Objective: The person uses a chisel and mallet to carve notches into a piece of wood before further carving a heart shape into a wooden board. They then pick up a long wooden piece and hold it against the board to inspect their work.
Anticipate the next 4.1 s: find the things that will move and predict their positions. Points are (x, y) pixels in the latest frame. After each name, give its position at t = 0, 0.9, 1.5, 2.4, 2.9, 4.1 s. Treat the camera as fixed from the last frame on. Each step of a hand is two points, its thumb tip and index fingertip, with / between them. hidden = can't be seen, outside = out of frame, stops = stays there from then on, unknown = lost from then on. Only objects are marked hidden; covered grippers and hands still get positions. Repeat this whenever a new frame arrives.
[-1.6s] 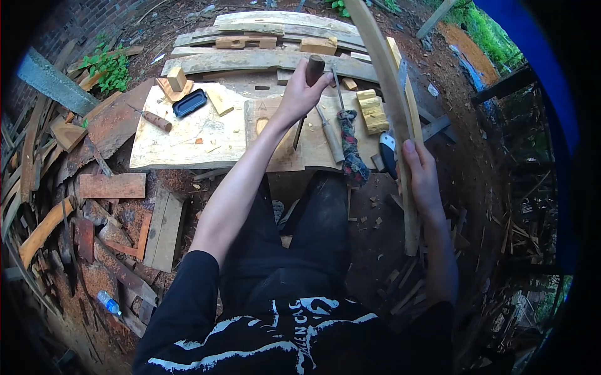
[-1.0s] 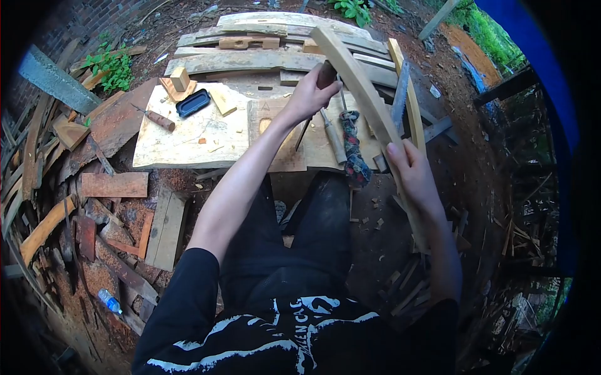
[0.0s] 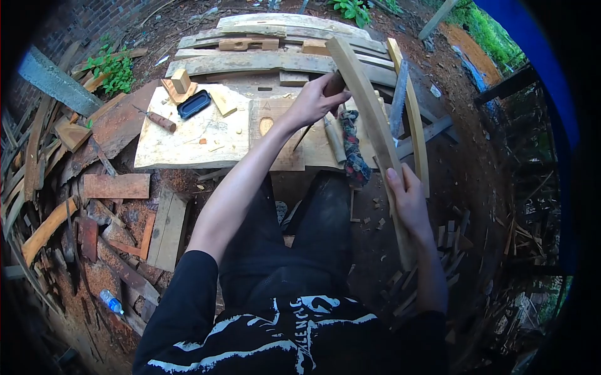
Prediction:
chisel with dark wooden handle: (322, 103) (311, 99) (309, 99) (298, 94) (317, 102) (302, 97)
long wooden stick (makeshift mallet): (382, 143) (396, 139) (398, 124) (399, 118) (384, 134) (400, 149)
left hand: (353, 94)/(344, 93) (336, 89)/(326, 97) (332, 88)/(322, 96) (319, 79)/(309, 89) (339, 87)/(336, 88) (326, 82)/(307, 78)
right hand: (392, 169)/(390, 175) (400, 173)/(393, 177) (402, 162)/(392, 164) (404, 153)/(393, 152) (401, 159)/(398, 160) (402, 184)/(400, 184)

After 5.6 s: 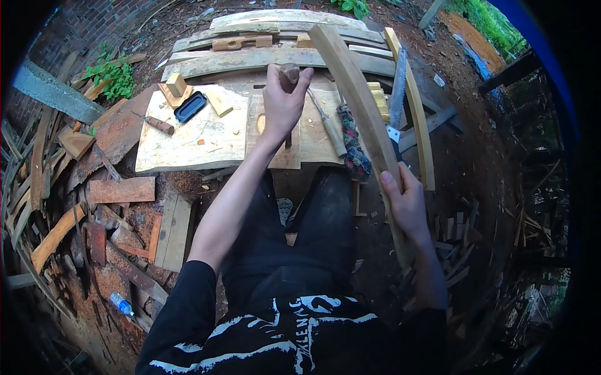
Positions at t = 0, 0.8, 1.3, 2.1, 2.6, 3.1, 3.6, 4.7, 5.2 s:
chisel with dark wooden handle: (289, 94) (315, 101) (297, 89) (299, 95) (299, 95) (301, 94) (312, 99) (295, 102) (299, 106)
long wooden stick (makeshift mallet): (374, 136) (381, 129) (386, 140) (375, 137) (371, 134) (385, 118) (369, 130) (380, 138) (371, 125)
left hand: (313, 70)/(296, 76) (340, 92)/(320, 80) (315, 64)/(310, 69) (322, 77)/(314, 80) (324, 79)/(311, 84) (327, 78)/(308, 84) (340, 92)/(322, 86) (321, 83)/(306, 101) (327, 96)/(309, 112)
right hand: (384, 172)/(386, 173) (385, 169)/(387, 168) (393, 175)/(391, 181) (382, 173)/(381, 175) (379, 172)/(378, 171) (390, 155)/(384, 152) (385, 168)/(389, 162) (386, 181)/(384, 181) (379, 167)/(378, 164)

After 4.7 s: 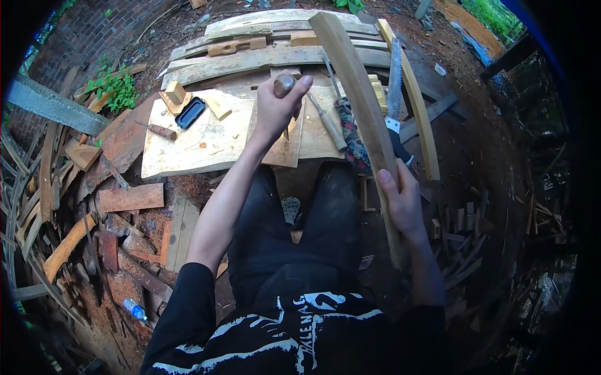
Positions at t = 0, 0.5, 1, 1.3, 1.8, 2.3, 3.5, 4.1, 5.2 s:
chisel with dark wooden handle: (285, 98) (289, 102) (307, 135) (327, 138) (325, 134) (256, 112) (301, 104) (300, 108) (272, 103)
long wooden stick (makeshift mallet): (373, 128) (363, 114) (358, 130) (374, 152) (381, 164) (371, 158) (374, 125) (382, 127) (357, 148)
left hand: (308, 78)/(296, 97) (316, 89)/(300, 107) (331, 130)/(316, 127) (345, 140)/(332, 131) (352, 136)/(342, 125) (272, 94)/(261, 97) (320, 102)/(303, 91) (316, 112)/(307, 94) (284, 89)/(270, 83)
right hand: (382, 170)/(382, 171) (373, 156)/(374, 153) (371, 178)/(379, 170) (382, 204)/(391, 188) (384, 207)/(390, 200) (376, 202)/(379, 198) (375, 172)/(378, 160) (377, 176)/(386, 157) (366, 186)/(374, 191)

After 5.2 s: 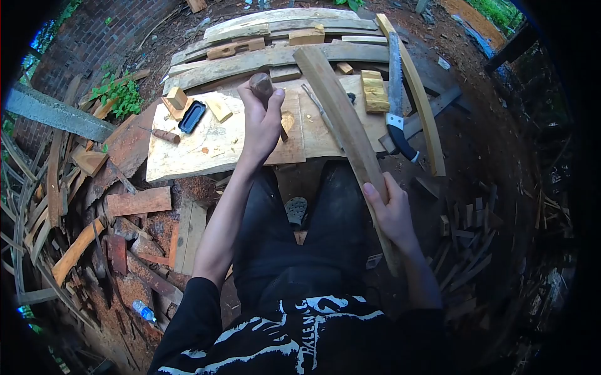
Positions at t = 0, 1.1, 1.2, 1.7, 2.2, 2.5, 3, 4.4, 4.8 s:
chisel with dark wooden handle: (268, 103) (264, 107) (263, 107) (260, 108) (258, 111) (256, 112) (256, 113) (265, 122) (265, 122)
long wooden stick (makeshift mallet): (357, 145) (352, 142) (351, 141) (349, 141) (348, 140) (347, 139) (345, 136) (311, 120) (317, 120)
left hand: (279, 88)/(265, 84) (273, 96)/(262, 91) (272, 96)/(262, 92) (269, 97)/(255, 95) (267, 98)/(253, 96) (266, 99)/(252, 97) (263, 99)/(250, 100) (279, 121)/(253, 100) (274, 125)/(258, 104)
right hand: (367, 184)/(375, 188) (361, 181)/(369, 185) (361, 181)/(368, 185) (360, 180)/(367, 186) (360, 178)/(366, 185) (358, 180)/(363, 178) (357, 177)/(362, 176) (335, 165)/(359, 126) (340, 166)/(363, 136)

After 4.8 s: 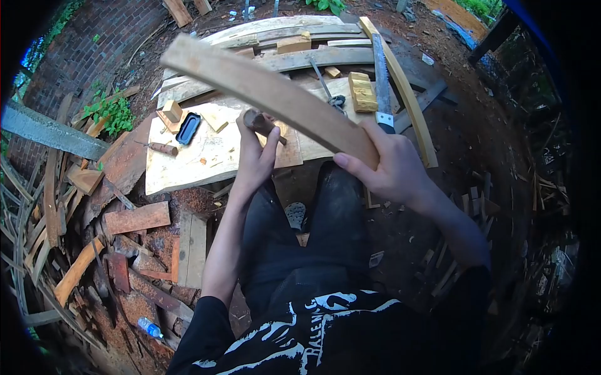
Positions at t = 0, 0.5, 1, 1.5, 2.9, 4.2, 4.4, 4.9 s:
chisel with dark wooden handle: (264, 127) (251, 138) (257, 139) (256, 141) (260, 138) hidden hidden hidden
long wooden stick (makeshift mallet): (315, 120) (347, 110) (342, 110) (329, 109) (301, 97) (296, 145) (292, 126) (308, 125)
left hand: (272, 129)/(256, 110) (263, 143)/(244, 126) (270, 142)/(253, 128) (270, 143)/(252, 129) (278, 141)/(262, 124) (277, 140)/(274, 122) (276, 140)/(273, 122) (282, 131)/(277, 113)
right hand: (340, 160)/(357, 132) (365, 154)/(377, 143) (361, 154)/(374, 144) (352, 155)/(367, 140) (331, 149)/(350, 127) (331, 177)/(349, 141) (330, 173)/(346, 136) (338, 165)/(358, 137)

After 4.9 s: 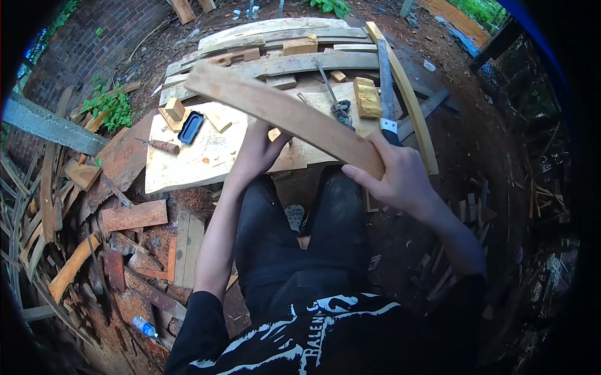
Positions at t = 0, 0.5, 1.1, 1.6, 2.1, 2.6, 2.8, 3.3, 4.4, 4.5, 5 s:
chisel with dark wooden handle: hidden (271, 126) (265, 131) (265, 133) (265, 136) (267, 138) hidden hidden (264, 134) stops
long wooden stick (makeshift mallet): (319, 130) (336, 120) (337, 122) (328, 119) (303, 108) (293, 105) (284, 121) (302, 148) (335, 131) (335, 131) (327, 130)
left hand: (290, 135)/(285, 116) (283, 133)/(270, 112) (277, 136)/(263, 119) (278, 140)/(265, 123) (280, 142)/(264, 125) (284, 143)/(269, 125) (285, 143)/(274, 127) (282, 141)/(282, 124) (274, 140)/(264, 123) stops
right hand: (348, 172)/(367, 144) (361, 170)/(377, 149) (358, 170)/(374, 157) (352, 167)/(369, 150) (333, 165)/(350, 134) (331, 163)/(349, 129) (334, 175)/(348, 132) (339, 184)/(356, 152) (354, 180)/(371, 162) (353, 180)/(370, 162) (348, 178)/(366, 158)

